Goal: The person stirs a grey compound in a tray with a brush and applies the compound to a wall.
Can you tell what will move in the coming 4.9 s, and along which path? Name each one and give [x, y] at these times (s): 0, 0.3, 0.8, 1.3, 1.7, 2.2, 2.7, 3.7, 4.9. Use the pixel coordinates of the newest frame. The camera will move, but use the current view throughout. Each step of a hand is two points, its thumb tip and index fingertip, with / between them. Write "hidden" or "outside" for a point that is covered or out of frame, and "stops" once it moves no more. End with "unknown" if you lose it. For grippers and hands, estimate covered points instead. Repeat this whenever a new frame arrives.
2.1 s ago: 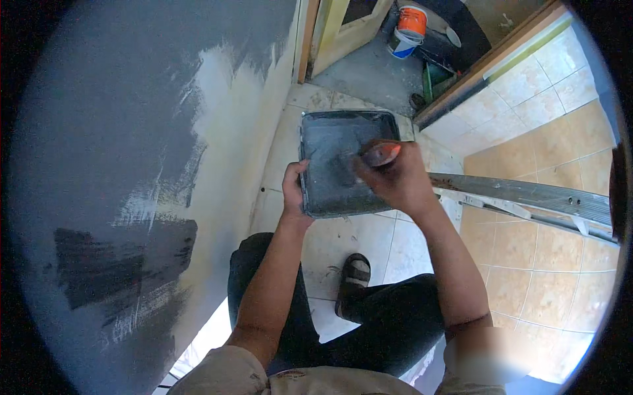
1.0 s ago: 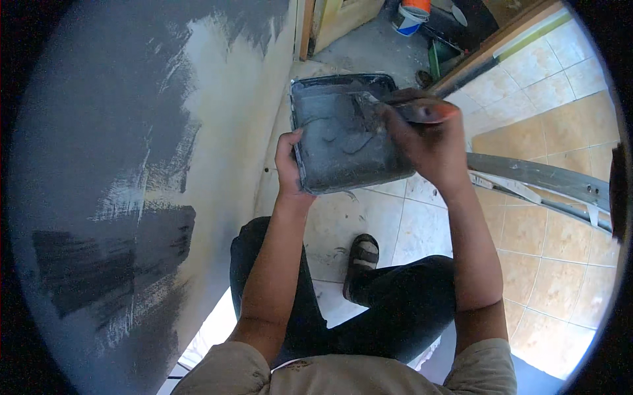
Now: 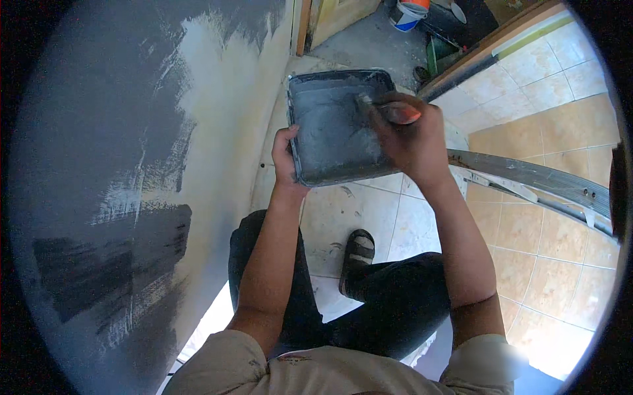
square black paint tray: [342, 127] [341, 128] [347, 131] [329, 120] [337, 124] [344, 125] [335, 121] [319, 114] [316, 112]
paintbrush with orange-tipped handle: [382, 109] [381, 107] [383, 110] [366, 165] [382, 176] [390, 176] [395, 169] [395, 135] [395, 127]
left hand: [290, 127]/[315, 119] [287, 128]/[312, 121] [294, 127]/[318, 120] [281, 119]/[304, 112] [288, 118]/[311, 110] [294, 117]/[317, 111] [288, 116]/[309, 110] [282, 129]/[295, 114] [281, 127]/[293, 114]
right hand: [370, 117]/[378, 115] [378, 115]/[386, 106] [383, 123]/[392, 111] [378, 174]/[370, 158] [389, 186]/[383, 172] [401, 188]/[396, 173] [405, 183]/[401, 164] [406, 131]/[407, 129] [404, 131]/[406, 125]

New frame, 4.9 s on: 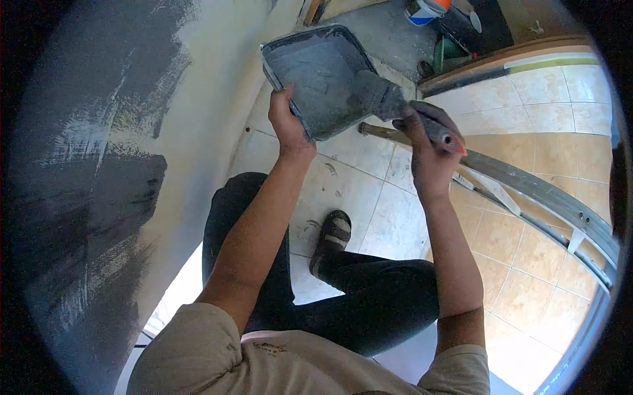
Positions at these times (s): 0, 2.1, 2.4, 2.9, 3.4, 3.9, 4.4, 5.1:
square black paint tray: [320, 80] [333, 90] [337, 90] [327, 84] [322, 81] [321, 78] [313, 72] [320, 78]
paintbrush with orange-tipped handle: [404, 110] [411, 114] [414, 121] [419, 118] [394, 113] [402, 125] [410, 128] [382, 126]
left hand: [282, 88]/[296, 78] [299, 98]/[307, 88] [301, 100]/[308, 87] [297, 94]/[301, 84] [289, 93]/[296, 84] [288, 90]/[295, 81] [278, 88]/[285, 77] [286, 90]/[291, 79]
right hand: [412, 115]/[414, 109] [435, 99]/[429, 115] [437, 104]/[431, 126] [443, 106]/[439, 123] [412, 110]/[411, 114] [421, 126]/[420, 126] [429, 124]/[429, 125] [385, 141]/[387, 122]

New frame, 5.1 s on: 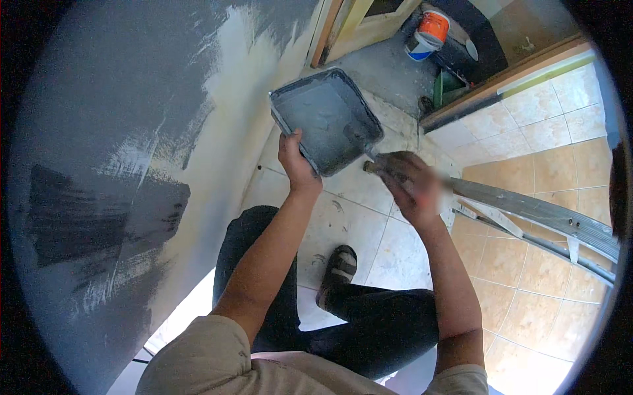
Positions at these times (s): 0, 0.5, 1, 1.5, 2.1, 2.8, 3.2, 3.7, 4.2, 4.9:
paintbrush with orange-tipped handle: [381, 164] [376, 177] [392, 168] [403, 153] [400, 164] [367, 172] [376, 183] [400, 153] [386, 154] [393, 162]
right hand: [384, 177]/[385, 160] [388, 202]/[379, 185] [400, 187]/[402, 171] [412, 157]/[413, 149] [405, 166]/[405, 160] [375, 194]/[363, 177] [388, 208]/[380, 195] [409, 162]/[410, 155] [404, 160]/[402, 154] [410, 168]/[409, 163]

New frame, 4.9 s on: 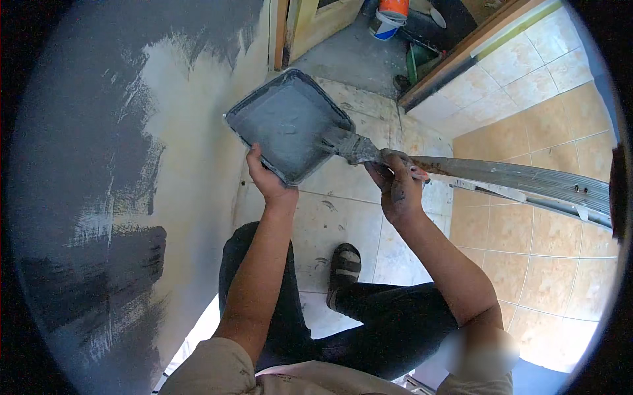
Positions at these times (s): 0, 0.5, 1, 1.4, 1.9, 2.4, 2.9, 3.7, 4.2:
square black paint tray: [290, 126] [275, 125] [298, 136] [289, 144] [295, 150] [281, 156] [286, 176] [295, 178] [290, 171]
paintbrush with orange-tipped handle: [370, 153] [390, 160] [375, 114] [329, 62] [326, 63] [352, 29] [381, 65] [393, 137] [377, 137]
left hand: [253, 144]/[266, 130] [244, 147]/[255, 131] [257, 151]/[273, 136] [253, 163]/[266, 144] [265, 174]/[279, 152] [247, 194]/[261, 167] [240, 210]/[257, 183] [240, 204]/[261, 179] [237, 209]/[260, 182]
right hand: [389, 156]/[387, 151] [414, 165]/[414, 160] [412, 124]/[407, 116] [385, 64]/[371, 61] [384, 65]/[366, 66] [413, 50]/[400, 30] [441, 61]/[423, 41] [407, 138]/[406, 114] [388, 139]/[389, 113]

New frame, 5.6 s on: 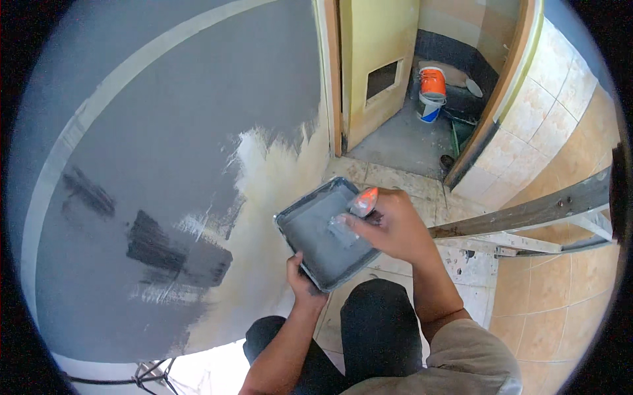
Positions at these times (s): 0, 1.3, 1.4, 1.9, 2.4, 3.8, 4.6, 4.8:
square black paint tray: [330, 233] [338, 236] [338, 236] [346, 226] [348, 233] [336, 234] stops
paintbrush with orange-tipped handle: [352, 216] [347, 214] [347, 210] [355, 203] [356, 205] [348, 236] [349, 243] [350, 243]
left hand: [296, 251]/[313, 237] [299, 253]/[319, 236] [299, 252]/[320, 235] [310, 242]/[328, 234] [313, 247]/[331, 240] [301, 250]/[319, 242] stops
right hand: [347, 220]/[361, 215] [359, 223]/[351, 208] [359, 222]/[353, 207] [367, 220]/[363, 204] [370, 222]/[370, 205] [365, 247]/[358, 229] [363, 255]/[357, 237] [365, 255]/[359, 237]

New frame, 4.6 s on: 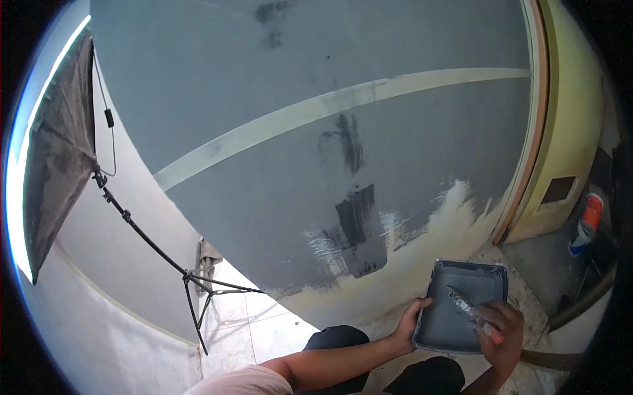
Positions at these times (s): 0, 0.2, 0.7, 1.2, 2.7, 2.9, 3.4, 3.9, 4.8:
paintbrush with orange-tipped handle: [473, 313] [473, 314] [475, 318] [475, 319] [476, 322] [477, 322] [477, 319] [486, 310] [504, 286]
left hand: [428, 298]/[445, 304] [429, 299]/[444, 304] [428, 300]/[444, 304] [429, 300]/[445, 306] [412, 305]/[437, 306] [415, 304]/[439, 305] [413, 303]/[436, 303] [417, 297]/[437, 298] [417, 294]/[437, 294]
right hand: [474, 329]/[482, 312] [474, 330]/[482, 314] [472, 337]/[483, 316] [471, 337]/[482, 317] [467, 343]/[477, 322] [467, 343]/[477, 321] [468, 339]/[475, 316] [483, 329]/[491, 306] [507, 292]/[513, 287]

